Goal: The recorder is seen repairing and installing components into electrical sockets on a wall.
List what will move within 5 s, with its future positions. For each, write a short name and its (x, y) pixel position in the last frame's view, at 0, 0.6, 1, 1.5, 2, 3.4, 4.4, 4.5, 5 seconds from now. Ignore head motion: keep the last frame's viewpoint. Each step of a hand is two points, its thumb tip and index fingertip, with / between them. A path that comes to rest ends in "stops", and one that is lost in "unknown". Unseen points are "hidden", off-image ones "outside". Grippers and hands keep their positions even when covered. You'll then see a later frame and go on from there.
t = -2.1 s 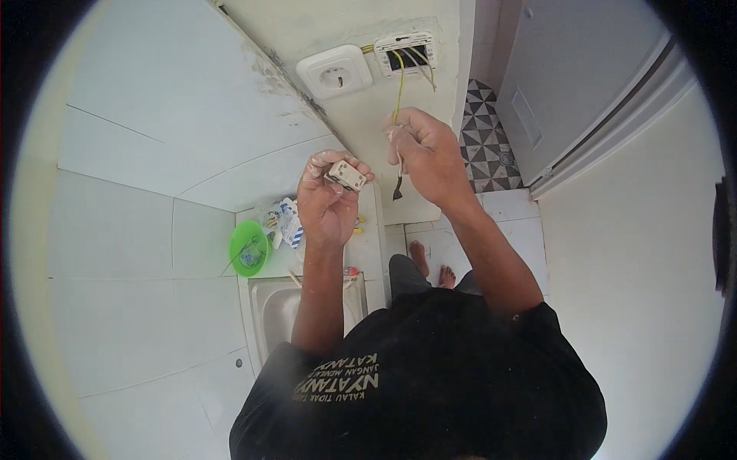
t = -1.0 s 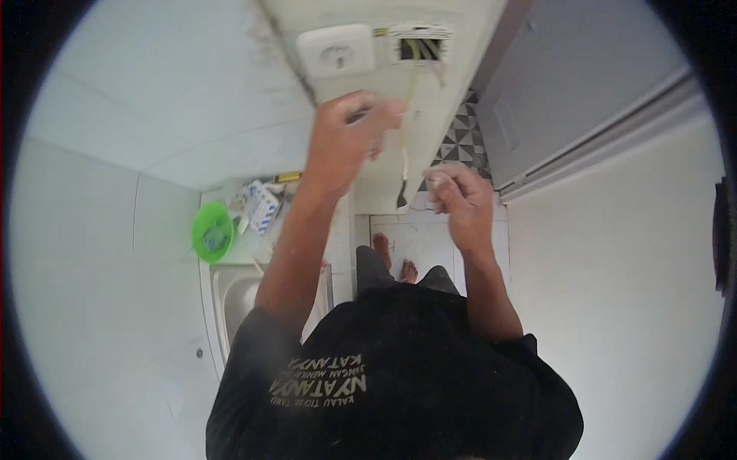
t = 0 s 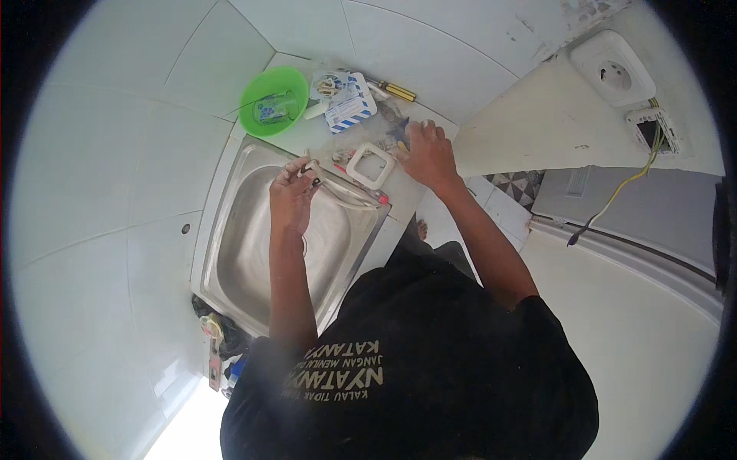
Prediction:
white switch module: (309, 174) (371, 121) (382, 122) (396, 124) stops
blue and yellow pliers: (400, 130) (431, 169) (483, 217) (641, 290) (655, 238) (644, 223) (609, 254) (628, 270) (635, 254)
yellow wire piece with taped end: (602, 210) (602, 210) (602, 210) (608, 205) (600, 166) (593, 163) hidden hidden hidden
left hand: (310, 170)/(307, 158) (376, 131)/(368, 111) (382, 131)/(381, 114) (582, 177)/(570, 168) (578, 156)/(566, 150) (560, 156)/(550, 148) (575, 74)/(599, 89) (619, 100)/(639, 123) (626, 104)/(629, 110)
right hand: (402, 151)/(414, 128) (432, 182)/(443, 186) (458, 227)/(454, 235) (596, 284)/(592, 269) (612, 239)/(603, 224) (604, 209)/(617, 204) (561, 251)/(545, 243) (577, 260)/(562, 251) (569, 239)/(559, 237)

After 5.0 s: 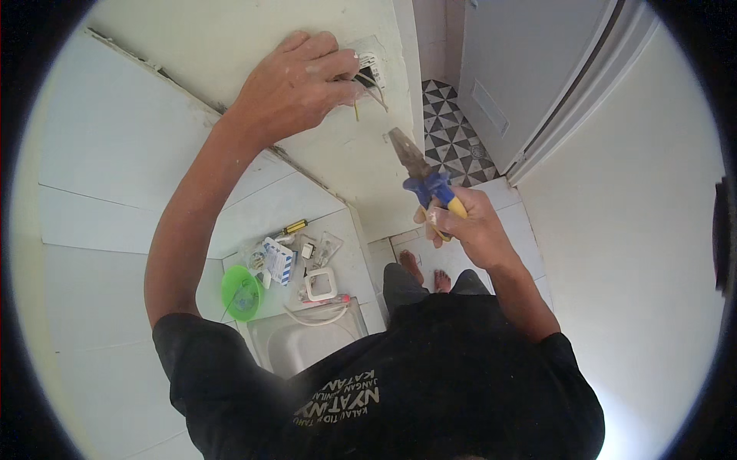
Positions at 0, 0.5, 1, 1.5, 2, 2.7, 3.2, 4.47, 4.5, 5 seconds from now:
blue and yellow pliers: (427, 185) (404, 170) (417, 173) (421, 177) (415, 175) (412, 186) (412, 179) (382, 193) (382, 190) (384, 184)
left hand: (341, 93)/(348, 92) (342, 97)/(339, 98) (359, 95)/(355, 92) (366, 97)/(363, 89) (361, 95)/(358, 89) (353, 106)/(360, 96) (352, 104)/(359, 98) (338, 104)/(353, 95) stops
right hand: (434, 217)/(434, 220) (410, 203)/(407, 204) (424, 208)/(422, 209) (426, 206)/(429, 214) (424, 211)/(418, 212) (405, 208)/(415, 221) (407, 198)/(416, 215) (395, 229)/(390, 221) (394, 227)/(390, 219) (390, 217)/(390, 215)

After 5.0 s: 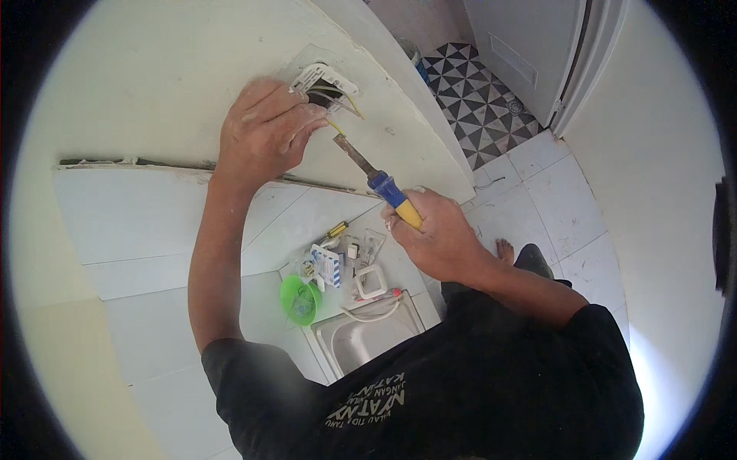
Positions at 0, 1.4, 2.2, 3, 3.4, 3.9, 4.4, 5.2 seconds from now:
blue and yellow pliers: (383, 185) (394, 190) (493, 235) (424, 63) (438, 254) (348, 324) (343, 301) (338, 295)
left hand: (313, 123)/(317, 113) (317, 125)/(317, 117) (310, 124)/(316, 120) (323, 150)/(313, 135) (404, 255)/(420, 243) (339, 311)/(344, 313) (354, 293)/(338, 303) (350, 290)/(330, 296)
right hand: (396, 218)/(398, 214) (396, 222)/(410, 222) (496, 258)/(502, 266) (420, 106)/(420, 91) (449, 264)/(453, 251) (382, 260)/(383, 256) (395, 293)/(403, 278) (395, 281)/(393, 266)

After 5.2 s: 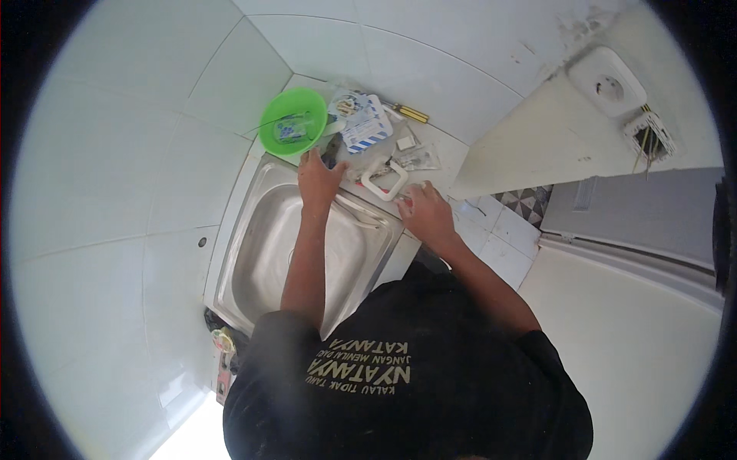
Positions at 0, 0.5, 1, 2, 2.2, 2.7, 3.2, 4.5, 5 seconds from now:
yellow and black screwdriver: (403, 110) (403, 110) (399, 109) (579, 257) (598, 263) (601, 259) (620, 270) (614, 267) (612, 264)
left hand: (343, 163)/(318, 148) (269, 199)/(262, 197) (347, 184)/(340, 177) (570, 188)/(561, 196) (592, 182)/(582, 198) (600, 174)/(581, 193) (604, 168)/(590, 190) (595, 159)/(593, 178) (598, 162)/(591, 179)
right hand: (399, 204)/(410, 192) (453, 207)/(458, 200) (411, 112)/(410, 131) (529, 261)/(527, 236) (545, 263)/(542, 237) (554, 258)/(548, 227) (572, 276)/(558, 236) (559, 278)/(541, 243) (558, 270)/(538, 233)

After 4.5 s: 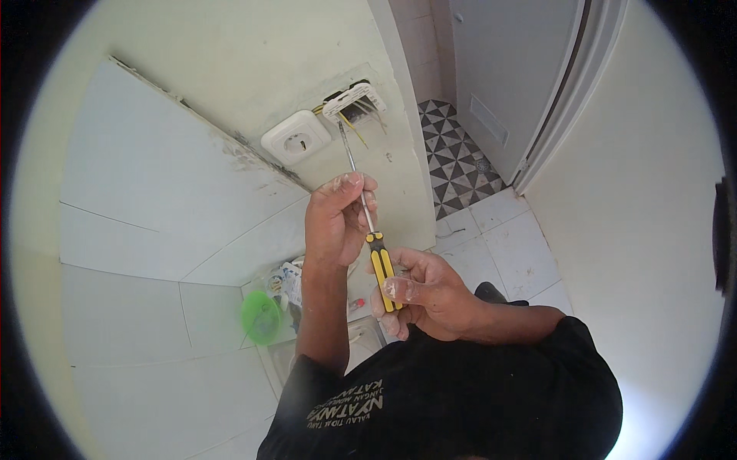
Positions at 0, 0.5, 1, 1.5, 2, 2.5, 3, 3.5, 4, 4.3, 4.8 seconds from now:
yellow and black screwdriver: (375, 242) (378, 239) (371, 252) (357, 281) (373, 299) (380, 292) (355, 293) (361, 325) (411, 324) (374, 275) (295, 302)
white switch mounting frame: (354, 106) (354, 106) (354, 106) (347, 109) (408, 153) (416, 264) (403, 296) (351, 292) (312, 350) (317, 363) (339, 345)
left hand: (351, 177)/(368, 184) (354, 176)/(368, 186) (354, 190)/(365, 196) (344, 229)/(354, 241) (371, 256)/(380, 267) (386, 279)/(396, 226) (391, 340)/(397, 261) (324, 323)/(343, 265) (304, 371)/(301, 340) (306, 378)/(307, 354) (320, 360)/(337, 333)
right hand: (391, 278)/(371, 270) (394, 271)/(367, 265) (392, 309)/(381, 304) (370, 95)/(358, 89) (432, 126)/(428, 122) (444, 259)/(439, 253) (435, 281)/(420, 283) (386, 290)/(386, 270) (435, 324)/(417, 312) (387, 274)/(378, 268) (306, 295)/(300, 293)

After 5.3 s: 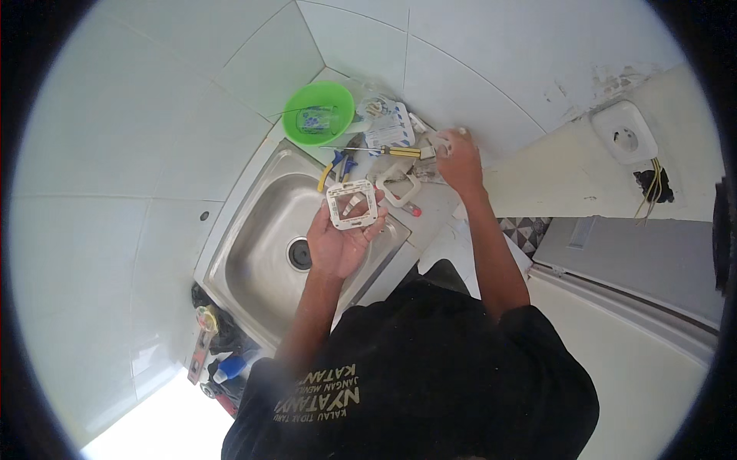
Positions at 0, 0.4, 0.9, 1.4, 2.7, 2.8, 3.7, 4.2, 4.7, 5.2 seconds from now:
white switch module: (427, 152) (425, 152) (441, 156) (471, 209) (422, 388) (403, 418) outside outside outside outside
white switch mounting frame: (352, 205) (362, 191) (364, 191) (384, 198) (400, 378) (387, 399) outside outside (204, 453) (187, 452)
left hand: (324, 198)/(357, 184) (331, 184)/(370, 169) (325, 185)/(371, 174) (343, 185)/(393, 176) (381, 392)/(389, 366) (373, 414)/(376, 390) outside outside (199, 452)/(200, 449) (180, 448)/(184, 447)
right hand: (437, 148)/(438, 134) (429, 164)/(435, 140) (437, 166)/(447, 152) (471, 222)/(472, 175) (408, 363)/(399, 358) (387, 399)/(380, 394) outside outside outside/(202, 459) outside/(184, 459)

